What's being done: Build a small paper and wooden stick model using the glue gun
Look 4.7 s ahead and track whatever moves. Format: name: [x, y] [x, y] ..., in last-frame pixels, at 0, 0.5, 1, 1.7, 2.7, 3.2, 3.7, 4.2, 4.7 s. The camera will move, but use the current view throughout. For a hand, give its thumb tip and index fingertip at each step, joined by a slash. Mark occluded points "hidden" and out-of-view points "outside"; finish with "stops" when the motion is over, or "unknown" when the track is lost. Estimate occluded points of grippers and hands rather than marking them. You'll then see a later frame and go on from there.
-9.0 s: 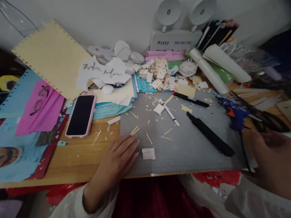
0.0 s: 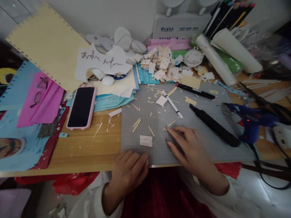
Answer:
small white folded paper model: [146, 141] [146, 141] [146, 141] [146, 141] [146, 142] [148, 136] [145, 128] [146, 133] [146, 133]
thin wooden stick: [171, 124] [168, 148] [172, 166] [172, 161] [165, 131] [161, 112] [153, 128] [154, 131] [154, 131]
left hand: [145, 160]/[148, 156] [145, 169]/[152, 163] outside [162, 202]/[179, 206] [146, 147]/[149, 136] [146, 134]/[146, 130] [143, 125]/[142, 122] [144, 128]/[145, 127] [145, 129]/[145, 127]
right hand: [169, 143]/[166, 129] [174, 163]/[170, 150] [182, 169]/[173, 167] [178, 167]/[172, 164] [182, 144]/[181, 146] [162, 113]/[161, 113] [156, 126]/[156, 126] [156, 130]/[161, 123] [155, 131]/[160, 125]

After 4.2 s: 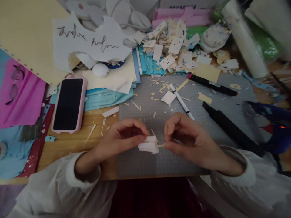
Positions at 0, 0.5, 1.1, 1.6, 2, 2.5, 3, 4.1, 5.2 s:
left hand: [147, 139]/[148, 137] [148, 140]/[148, 136] [149, 140]/[145, 138] [147, 139]/[143, 138] [144, 137]/[139, 135] [145, 136]/[140, 134] [145, 138]/[141, 136] [147, 138]/[145, 135] [149, 139]/[148, 136]
right hand: [163, 145]/[171, 135] [161, 144]/[169, 137] [160, 143]/[168, 139] [164, 138]/[164, 136] [164, 139]/[164, 142] [165, 140]/[169, 145] [163, 143]/[169, 148] [162, 140]/[163, 143] [156, 142]/[156, 142]

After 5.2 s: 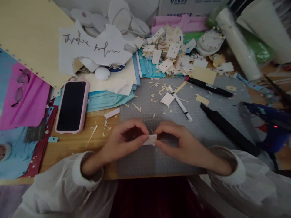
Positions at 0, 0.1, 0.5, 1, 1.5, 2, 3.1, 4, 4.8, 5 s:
small white folded paper model: [150, 140] [149, 139] [148, 138] [146, 137] [141, 136] [132, 142] [156, 145] [158, 153] [161, 161] [160, 159]
thin wooden stick: hidden hidden [160, 141] [155, 139] [156, 136] [147, 138] [163, 131] [170, 162] [186, 176] [184, 174]
thin wooden stick: [154, 135] [154, 135] [154, 135] [154, 135] [154, 135] [154, 135] hidden hidden [170, 187] [169, 186]
left hand: [149, 138]/[148, 136] [150, 141]/[150, 134] [151, 143]/[151, 133] [150, 142]/[149, 133] [147, 138]/[145, 130] [137, 142]/[133, 131] [148, 142]/[152, 139] [151, 152]/[154, 156] [132, 149]/[133, 168] [152, 160]/[151, 159]
right hand: [156, 141]/[156, 142] [156, 141]/[155, 142] [155, 143]/[154, 141] [158, 138]/[157, 141] [162, 137]/[162, 138] [162, 135]/[156, 125] [172, 130]/[172, 128] [174, 180]/[178, 176] [191, 199]/[195, 192] [186, 197]/[193, 193]

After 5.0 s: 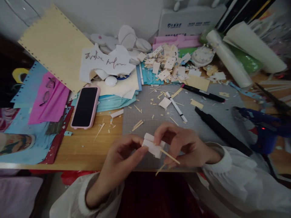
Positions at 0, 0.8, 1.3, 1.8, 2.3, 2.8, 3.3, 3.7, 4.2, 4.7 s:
small white folded paper model: [153, 146] [156, 136] [155, 133] [156, 127] [156, 132] [155, 133] [155, 133] [155, 133] [153, 136] [152, 137]
thin wooden stick: [170, 157] hidden hidden [145, 129] [145, 131] [146, 134] [146, 134] [146, 134] [140, 137] [140, 137]
left hand: [147, 147]/[147, 148] [153, 141]/[154, 141] [150, 134]/[148, 137] [143, 128]/[138, 132] [145, 131]/[136, 135] [146, 133]/[137, 136] [145, 133]/[137, 137] [146, 134]/[142, 138] [145, 140]/[143, 142] [146, 140]/[143, 142]
right hand: [170, 172]/[175, 168] [160, 130]/[160, 133] [157, 128]/[157, 131] [157, 129]/[156, 121] [155, 134]/[156, 125] [155, 135]/[156, 126] [155, 136]/[154, 126] [155, 136]/[155, 127] [153, 140]/[152, 130] [153, 141]/[151, 130]

